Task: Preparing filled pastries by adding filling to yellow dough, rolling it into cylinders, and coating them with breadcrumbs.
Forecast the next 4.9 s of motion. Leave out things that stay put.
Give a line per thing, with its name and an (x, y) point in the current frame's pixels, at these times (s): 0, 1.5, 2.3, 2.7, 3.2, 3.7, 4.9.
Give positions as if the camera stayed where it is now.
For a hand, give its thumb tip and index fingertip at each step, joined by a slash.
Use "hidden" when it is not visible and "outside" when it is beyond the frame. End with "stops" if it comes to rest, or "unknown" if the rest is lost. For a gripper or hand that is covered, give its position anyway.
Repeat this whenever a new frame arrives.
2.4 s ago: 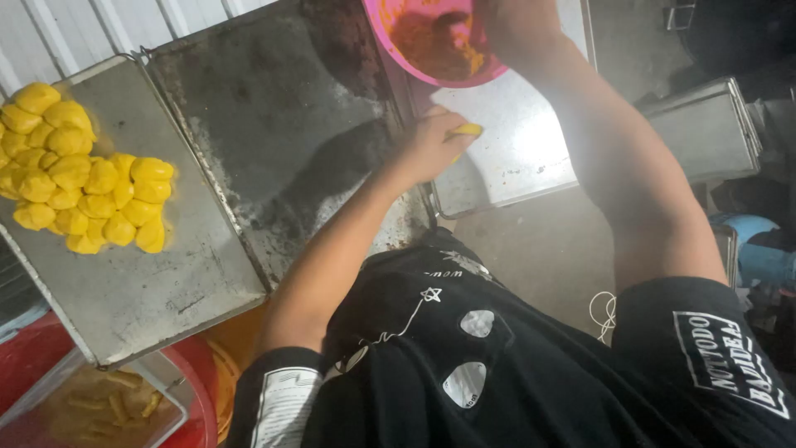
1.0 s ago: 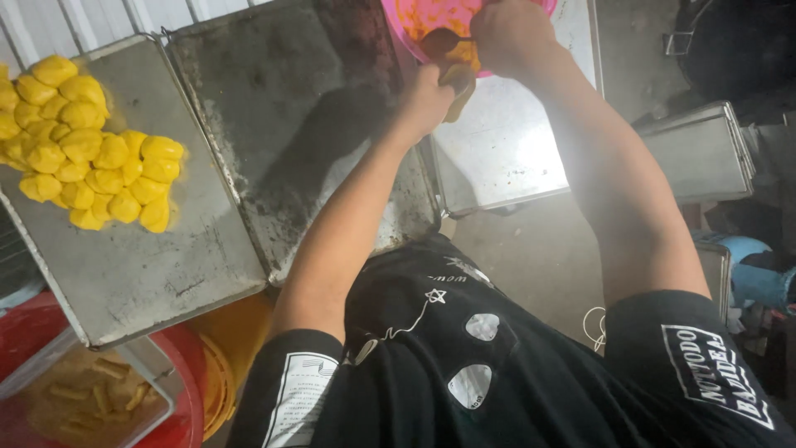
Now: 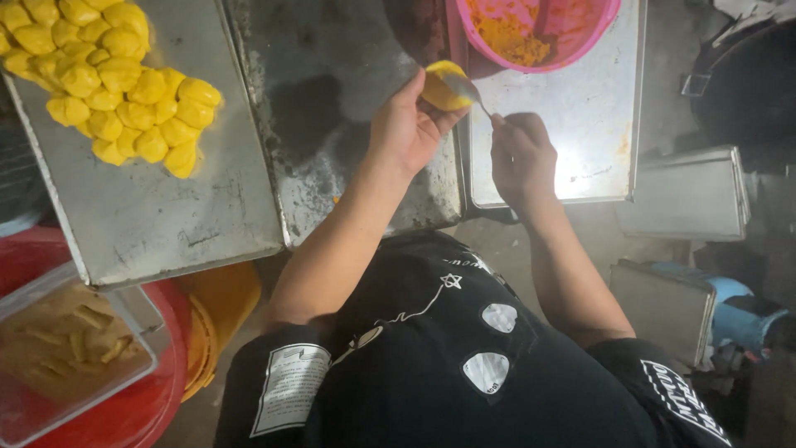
metal spoon: (475, 98) (516, 8) stops
yellow dough piece: (445, 86) (387, 135) (359, 104) (351, 95) (342, 90) (332, 83) (348, 92)
left hand: (416, 72)/(440, 72) (378, 168)/(382, 105) unknown
right hand: (497, 131)/(494, 124) (394, 163)/(392, 114) (397, 127)/(402, 103) (398, 124)/(400, 104) (302, 71)/(310, 61) (310, 49)/(309, 36) (354, 67)/(337, 41)

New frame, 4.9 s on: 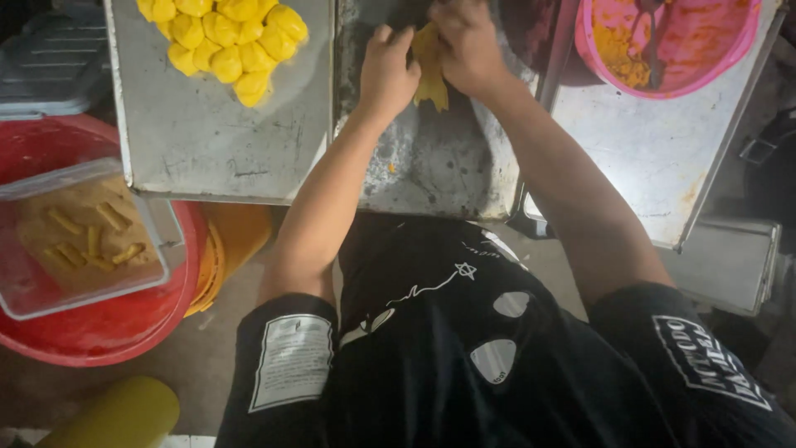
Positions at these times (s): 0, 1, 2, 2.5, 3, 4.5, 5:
yellow dough piece: (429, 67) (438, 93) (419, 68) (406, 120) (434, 38) (416, 66) (404, 96)
left hand: (413, 57)/(410, 25) (430, 94)/(427, 64) (447, 34)/(434, 15) (445, 142)/(419, 92) (481, 6)/outside (466, 71)/(442, 34) (430, 145)/(416, 98)
right hand: (445, 43)/(439, 10) (442, 98)/(438, 79) (466, 77)/(476, 43) (475, 66)/(484, 38) (482, 65)/(490, 27) (475, 66)/(480, 50) (476, 60)/(475, 54)

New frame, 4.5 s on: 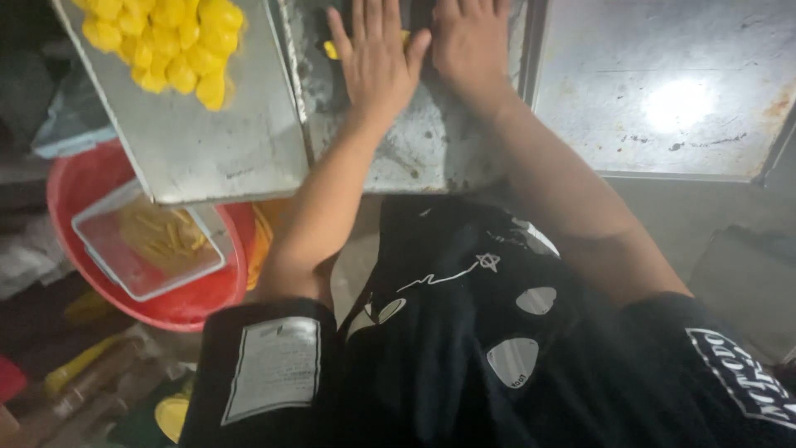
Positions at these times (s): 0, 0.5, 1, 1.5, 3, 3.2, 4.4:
yellow dough piece: (369, 46) (367, 83) outside (359, 61) (156, 282) (150, 278) (112, 255)
left hand: (426, 34)/outside (407, 129)/(381, 80) (392, 0)/outside (335, 93)/(290, 50) (152, 284)/(140, 282) (139, 291)/(133, 292) (169, 108)/(168, 103)
right hand: (438, 21)/outside (440, 11)/(438, 4) (449, 5)/outside outside (471, 59)/(467, 28) (471, 61)/(467, 28) (437, 42)/(440, 10)

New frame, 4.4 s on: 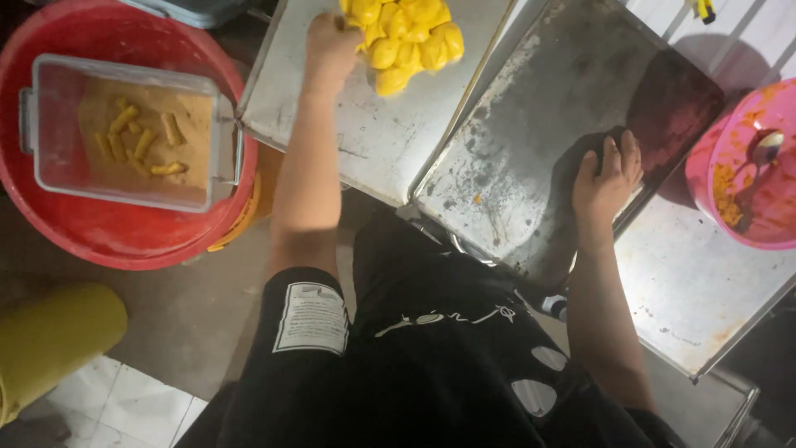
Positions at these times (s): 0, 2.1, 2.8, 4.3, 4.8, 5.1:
metal spoon: (761, 159) hidden hidden outside (759, 221) (760, 266)
yellow dough piece: (357, 30) (685, 220) (733, 227) (692, 174) (672, 166) (694, 157)
left hand: (359, 30)/(354, 24) (700, 218)/(693, 208) (750, 228)/(739, 218) (698, 159)/(696, 160) (668, 144)/(680, 152) (683, 136)/(694, 140)
right hand: (591, 155)/(608, 139) (739, 153)/(742, 148) (745, 157)/(744, 158) (795, 225)/(786, 211) (707, 250)/(727, 228) (742, 271)/(743, 266)

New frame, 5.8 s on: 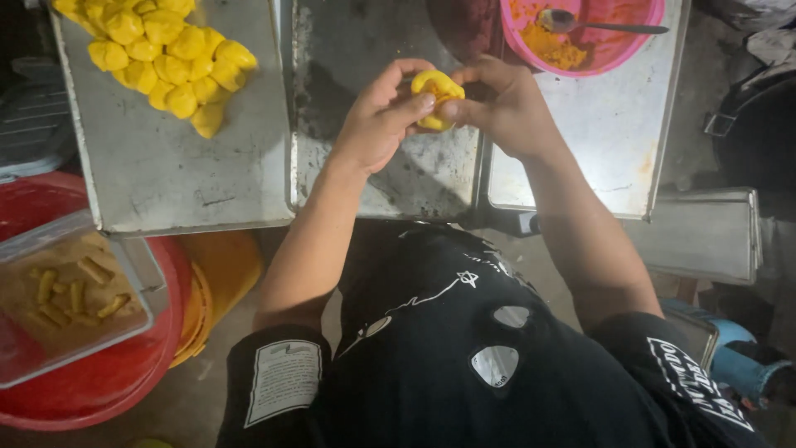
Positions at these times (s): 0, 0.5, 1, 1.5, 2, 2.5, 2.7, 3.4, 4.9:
yellow dough piece: (437, 100) (420, 103) (431, 108) (432, 106) (414, 95) (400, 87) (391, 68) (388, 83) (404, 94)
left hand: (426, 97)/(429, 70) (402, 132)/(418, 63) (409, 140)/(433, 79) (424, 114)/(436, 90) unknown
right hand: (446, 110)/(447, 85) (453, 131)/(460, 67) (436, 151)/(441, 76) (429, 132)/(441, 95) (438, 121)/(451, 97) (441, 114)/(449, 101) (431, 54)/(436, 48) unknown

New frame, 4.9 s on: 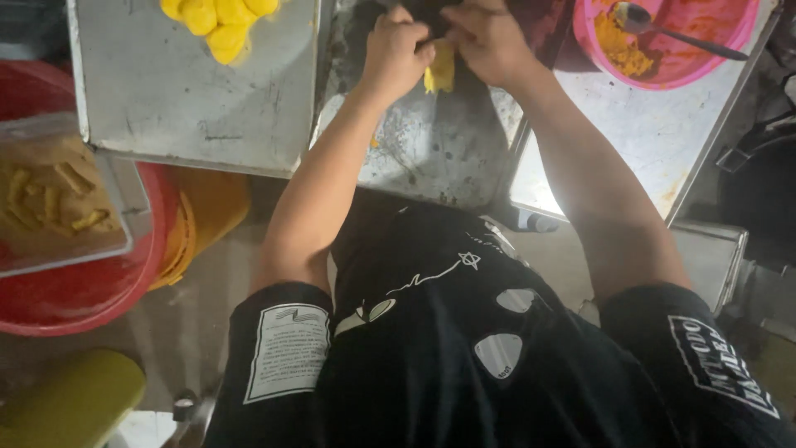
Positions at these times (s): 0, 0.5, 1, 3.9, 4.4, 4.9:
yellow dough piece: (439, 66) (438, 67) (439, 79) (291, 117) hidden hidden
left hand: (433, 49)/(428, 39) (431, 88)/(430, 53) (429, 79)/(442, 64) (289, 123)/(286, 101) (31, 243)/outside (190, 54)/(173, 50)
right hand: (457, 45)/(446, 27) (445, 90)/(442, 57) (473, 41)/(483, 6) (506, 69)/(497, 52) (516, 82)/(515, 57) (517, 76)/(527, 48)

